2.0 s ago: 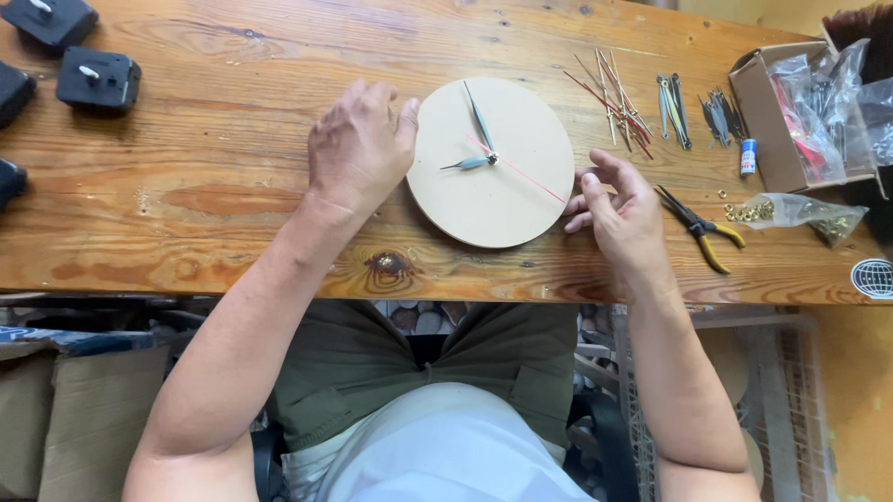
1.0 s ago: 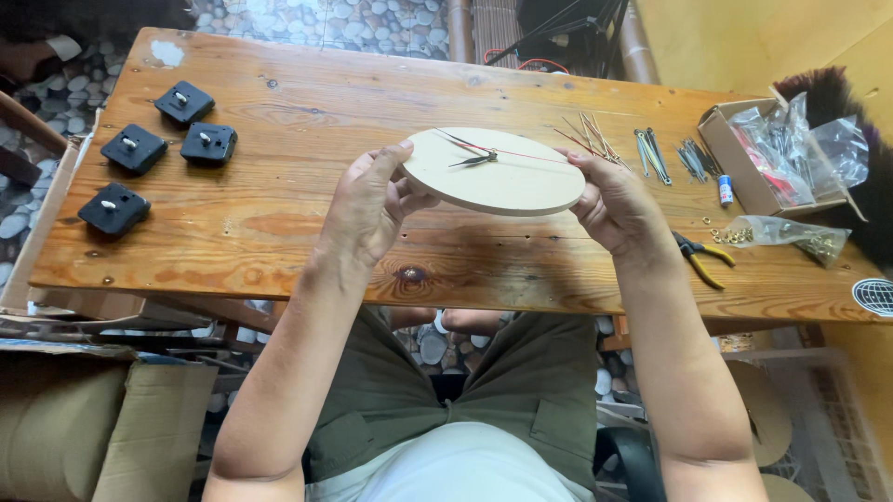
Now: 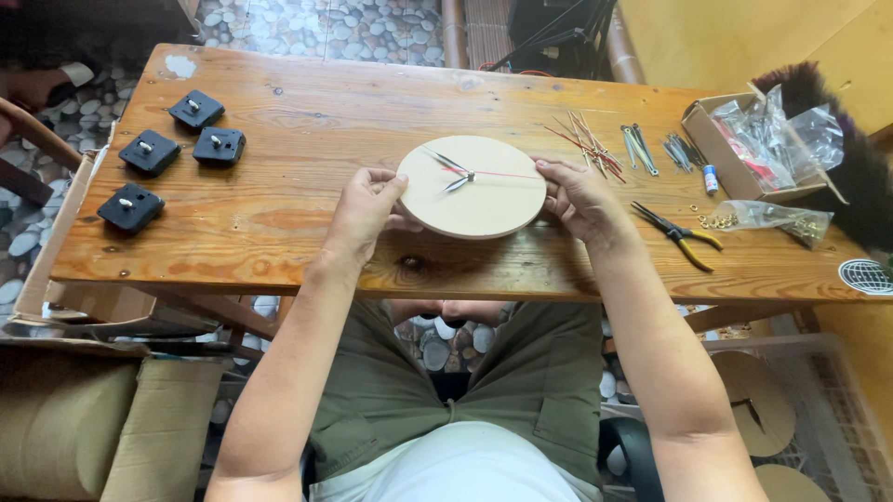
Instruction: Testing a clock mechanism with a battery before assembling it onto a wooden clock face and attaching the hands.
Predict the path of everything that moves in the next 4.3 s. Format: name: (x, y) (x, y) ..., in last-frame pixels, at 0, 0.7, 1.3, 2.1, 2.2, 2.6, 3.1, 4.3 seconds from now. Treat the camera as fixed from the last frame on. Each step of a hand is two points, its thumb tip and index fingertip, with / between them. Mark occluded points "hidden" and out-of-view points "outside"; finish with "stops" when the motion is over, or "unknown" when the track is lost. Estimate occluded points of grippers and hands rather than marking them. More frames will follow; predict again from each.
left hand: (408, 174)/(395, 175) (411, 201)/(393, 198) (486, 205)/(483, 184) (496, 201)/(490, 198) stops
right hand: (535, 162)/(528, 158) (528, 176)/(527, 166) (540, 169)/(533, 163) (522, 202)/(523, 190) (523, 202)/(522, 191) (525, 190)/(521, 187) (521, 196)/(519, 183) (527, 185)/(521, 180)

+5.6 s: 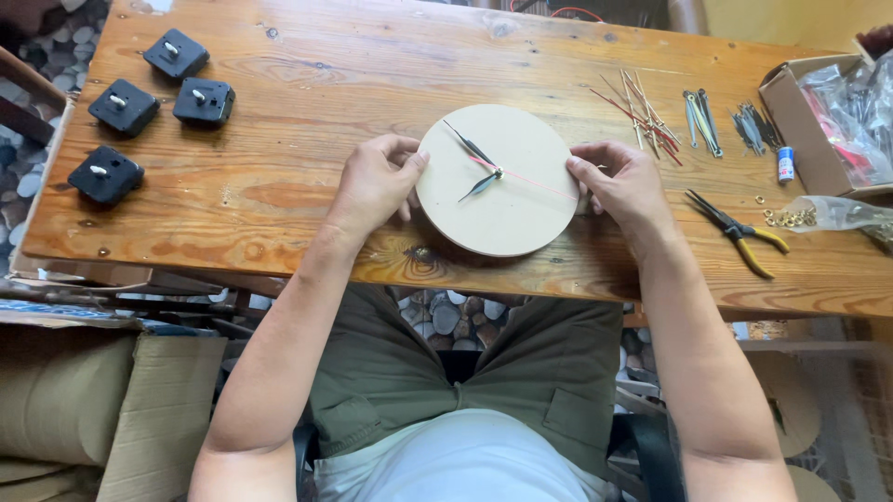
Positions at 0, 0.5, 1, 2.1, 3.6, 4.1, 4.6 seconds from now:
round wooden clock with black hands and a red second hand: (497, 180) (524, 159) (545, 160) (504, 163) (610, 189) (722, 240) outside
left hand: (422, 154)/(421, 146) (441, 127)/(435, 132) (460, 138)/(455, 143) (452, 147)/(442, 138) (576, 142)/(550, 153) (665, 182)/(664, 194) (874, 311)/(870, 322)
right hand: (571, 160)/(572, 152) (603, 135)/(597, 133) (620, 129)/(610, 117) (570, 147)/(587, 113) (690, 185)/(706, 161) (830, 245)/(836, 230) outside

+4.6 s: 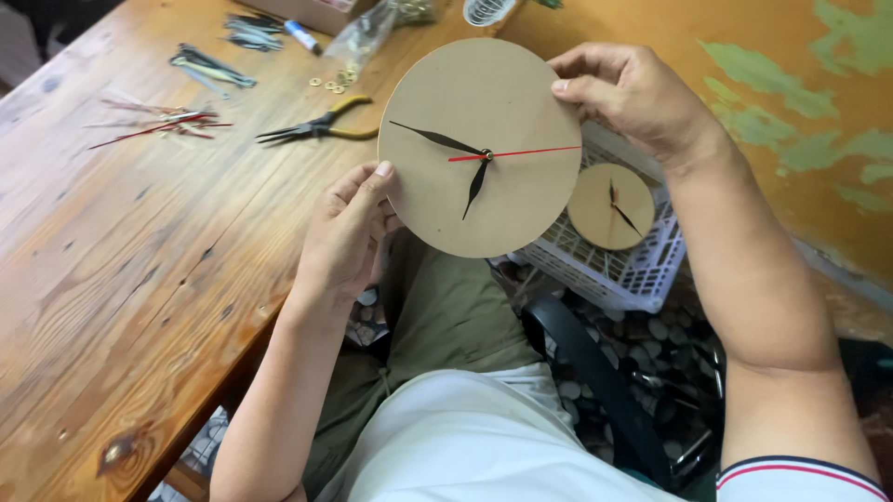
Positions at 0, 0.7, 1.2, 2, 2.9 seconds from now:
round wooden clock with black hands and a red second hand: (480, 148) (647, 176) (621, 234) (586, 246) (662, 162)
left hand: (386, 168)/(406, 168) (584, 169)/(580, 168) (584, 226)/(569, 229) (550, 238)/(538, 241) (539, 181)/(529, 178)
right hand: (555, 88)/(540, 76) (708, 157)/(703, 143) (671, 220)/(668, 211) (630, 228)/(625, 222) (719, 159)/(720, 146)

